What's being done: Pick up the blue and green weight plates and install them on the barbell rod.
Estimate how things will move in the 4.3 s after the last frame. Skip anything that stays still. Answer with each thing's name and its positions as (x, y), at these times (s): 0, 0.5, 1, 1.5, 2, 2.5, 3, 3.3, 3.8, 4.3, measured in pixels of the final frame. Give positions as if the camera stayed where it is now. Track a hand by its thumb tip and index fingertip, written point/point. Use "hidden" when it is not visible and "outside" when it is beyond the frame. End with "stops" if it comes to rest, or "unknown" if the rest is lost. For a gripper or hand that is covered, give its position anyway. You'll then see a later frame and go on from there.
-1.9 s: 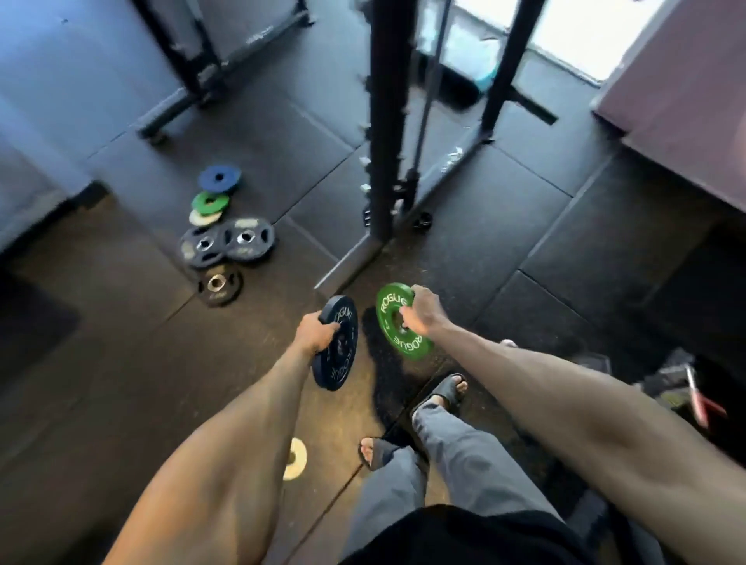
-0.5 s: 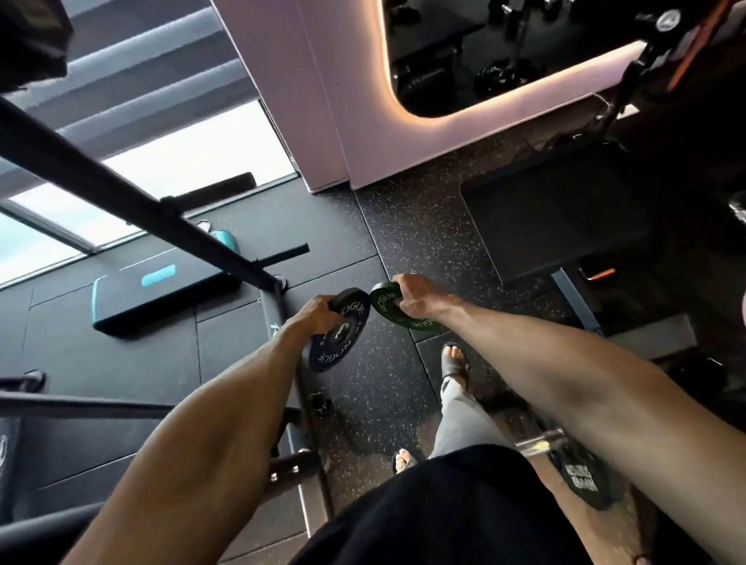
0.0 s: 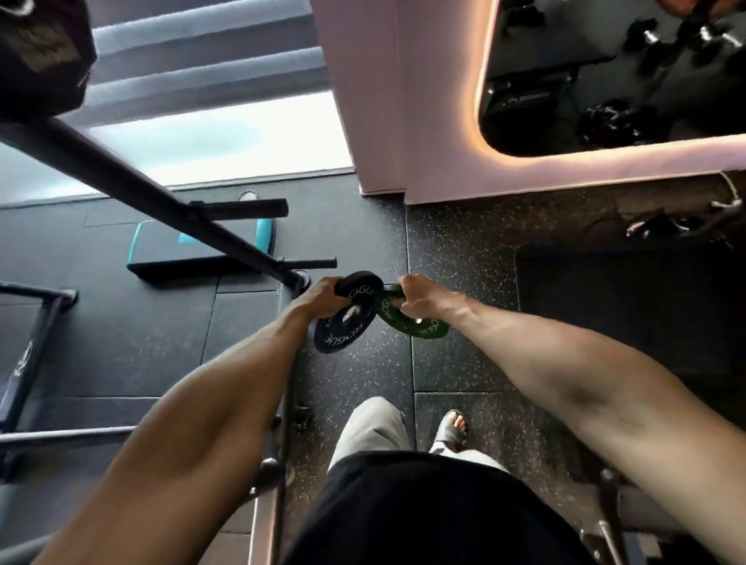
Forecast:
dark blue Rogue weight plate: (350, 312) (327, 243) (289, 210) (288, 204) (281, 194) (239, 184) (217, 186) (221, 196) stops
green Rogue weight plate: (413, 312) (379, 235) (333, 186) (315, 170) (304, 164) (267, 182) (279, 179) (320, 181) (288, 192) (282, 196)
left hand: (348, 298)/(350, 286) (324, 230)/(325, 226) (284, 200)/(282, 196) (281, 194)/(278, 191) (273, 188)/(268, 185) (235, 189)/(230, 187) (212, 193)/(196, 185) (263, 179)/(265, 178) (278, 202)/(269, 200) (275, 201)/(270, 201)
right hand: (402, 300)/(401, 292) (365, 226)/(345, 208) (316, 188)/(296, 182) (305, 174)/(283, 181) (294, 171)/(271, 177) (262, 171)/(241, 174) (271, 174)/(266, 178) (308, 180)/(301, 185) (278, 189)/(271, 189) (274, 189)/(268, 189)

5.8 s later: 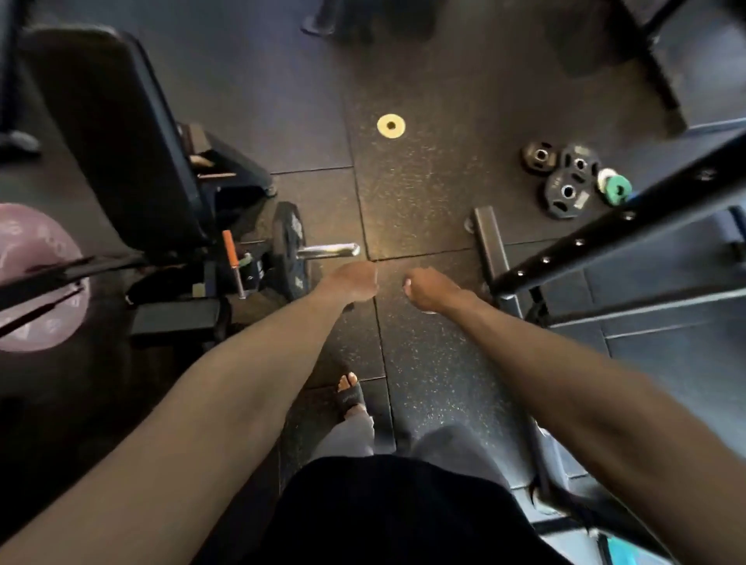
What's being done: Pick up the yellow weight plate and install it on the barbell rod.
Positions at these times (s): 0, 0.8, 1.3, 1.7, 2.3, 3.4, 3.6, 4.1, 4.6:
small yellow weight plate: (392, 126) (392, 126) (392, 126) (392, 126) (392, 126) outside outside (534, 62) (516, 245)
left hand: (366, 281)/(363, 289) (366, 147)/(367, 155) (362, 96)/(363, 98) (377, 117)/(376, 120) (389, 127)/(376, 124) outside outside (541, 68)/(549, 63) (521, 231)/(517, 247)
right hand: (408, 286)/(405, 290) (398, 149)/(400, 160) (388, 98)/(389, 110) (393, 121)/(391, 127) (398, 128)/(406, 130) outside outside (537, 58)/(538, 70) (529, 270)/(511, 276)

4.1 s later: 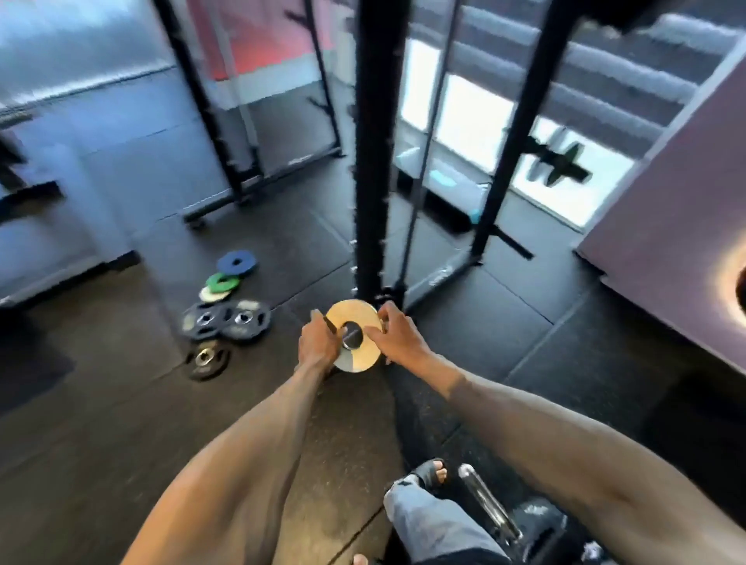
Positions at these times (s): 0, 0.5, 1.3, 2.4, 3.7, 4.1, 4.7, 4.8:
small yellow weight plate: (352, 335) (532, 277) (595, 224) (602, 170) (566, 160) hidden hidden hidden
left hand: (346, 330)/(327, 328) (514, 282)/(513, 283) (576, 233)/(569, 236) (596, 181)/(590, 180) (560, 170)/(542, 166) (548, 188)/(539, 189) (569, 341)/(566, 348) (576, 370)/(572, 375)
right hand: (366, 329)/(378, 323) (566, 258)/(558, 271) (608, 228)/(616, 233) (607, 170)/(610, 168) (577, 160)/(562, 153) (567, 156)/(558, 158) (547, 296)/(542, 301) (550, 325)/(546, 330)

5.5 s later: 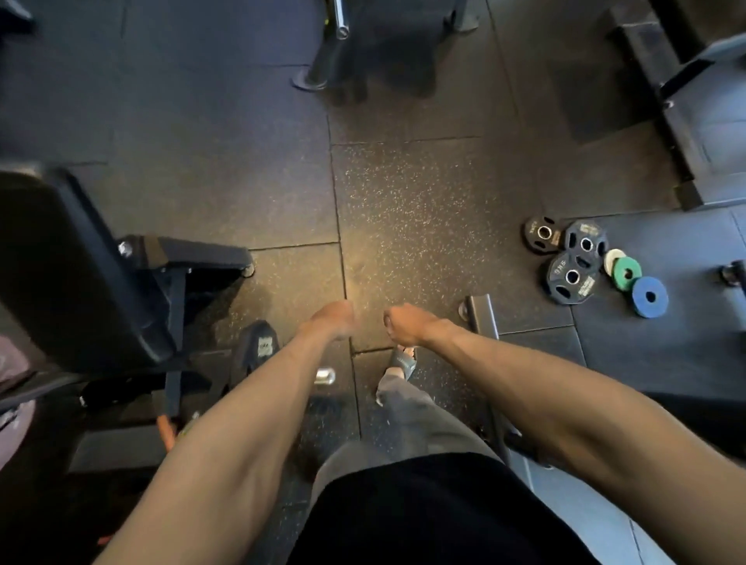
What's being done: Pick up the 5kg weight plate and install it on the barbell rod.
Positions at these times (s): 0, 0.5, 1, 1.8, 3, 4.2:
black 5kg Hammer Strength plate: (571, 277) (571, 277) (571, 277) (571, 277) (573, 277) outside
left hand: (356, 316)/(353, 321) (429, 142)/(426, 148) (531, 46)/(527, 53) (670, 104)/(667, 104) (588, 259)/(592, 255) outside
right hand: (397, 323)/(397, 328) (458, 163)/(455, 172) (544, 61)/(537, 71) (670, 108)/(660, 115) (565, 283)/(562, 292) outside

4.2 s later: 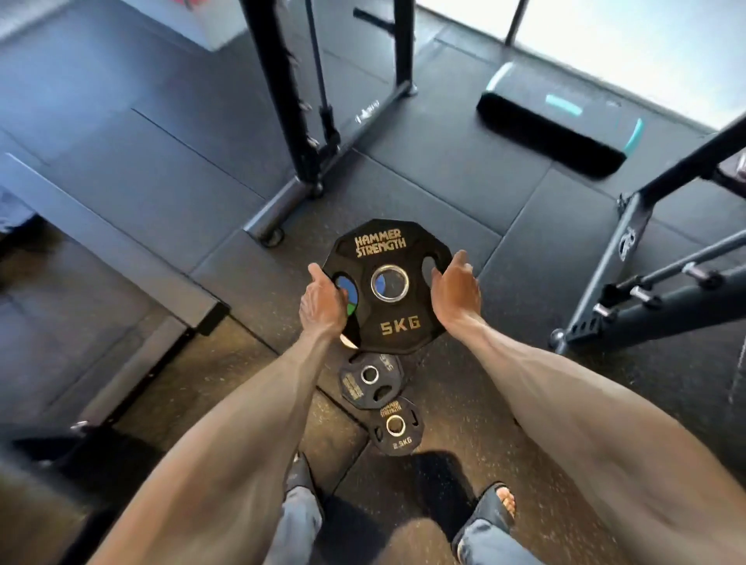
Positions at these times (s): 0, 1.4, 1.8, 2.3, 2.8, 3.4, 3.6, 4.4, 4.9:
black 5kg Hammer Strength plate: (389, 284) hidden outside outside outside outside outside outside outside

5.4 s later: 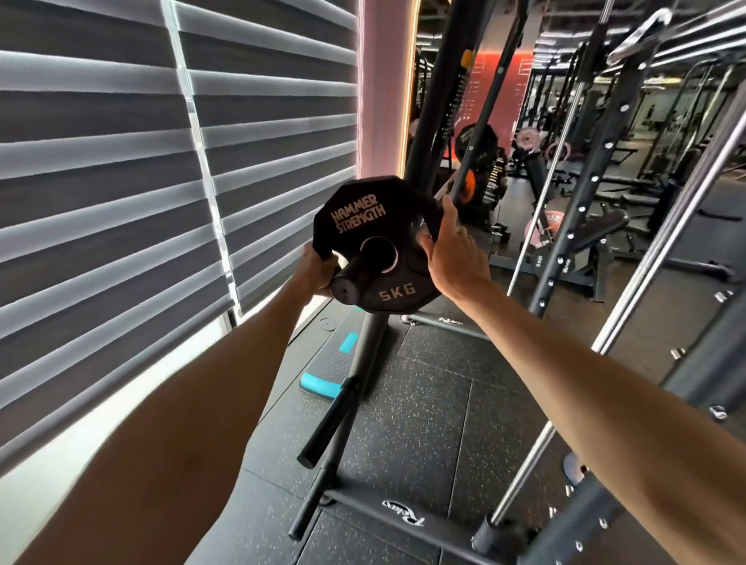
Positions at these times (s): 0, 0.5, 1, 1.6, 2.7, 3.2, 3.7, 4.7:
black 5kg Hammer Strength plate: (377, 250) (400, 253) hidden hidden hidden hidden hidden hidden
left hand: (330, 270)/(329, 261) (449, 209)/(441, 212) outside outside outside (738, 388)/(737, 396) (693, 393)/(697, 401) (639, 467)/(647, 485)
right hand: (421, 234)/(447, 199) (510, 233)/(519, 233) outside outside outside outside (700, 381)/(699, 386) (616, 429)/(615, 429)

